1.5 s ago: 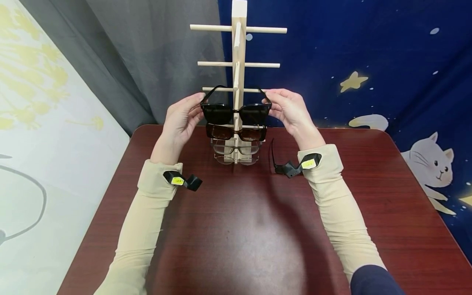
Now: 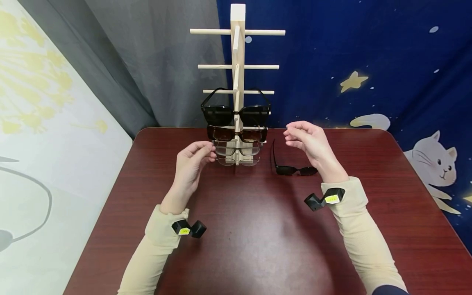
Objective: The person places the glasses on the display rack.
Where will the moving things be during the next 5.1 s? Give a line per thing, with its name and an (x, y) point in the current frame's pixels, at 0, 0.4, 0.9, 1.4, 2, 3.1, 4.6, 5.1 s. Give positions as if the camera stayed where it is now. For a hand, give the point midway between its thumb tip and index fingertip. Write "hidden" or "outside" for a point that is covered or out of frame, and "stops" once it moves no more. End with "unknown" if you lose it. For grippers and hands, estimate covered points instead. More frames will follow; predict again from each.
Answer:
black sunglasses with rounded lenses: (296, 170) (296, 170) (296, 170) (296, 170) (296, 170) (299, 170) (308, 168) (318, 167)
left hand: (207, 146) (220, 157) (240, 168) (258, 173) (274, 170) (272, 164) (280, 161) (287, 158)
right hand: (283, 128) (288, 135) (294, 143) (303, 149) (316, 155) (318, 161) (329, 161) (344, 160)

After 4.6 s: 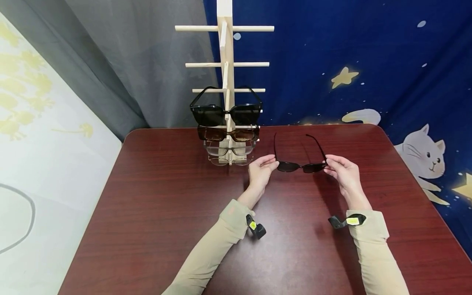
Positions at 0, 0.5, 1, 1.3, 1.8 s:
black sunglasses with rounded lenses: (301, 166) (311, 166) (321, 164) (328, 161) (341, 146)
left hand: (273, 159) (280, 157) (287, 153) (292, 148) (299, 132)
right hand: (322, 158) (337, 156) (350, 154) (361, 150) (381, 133)

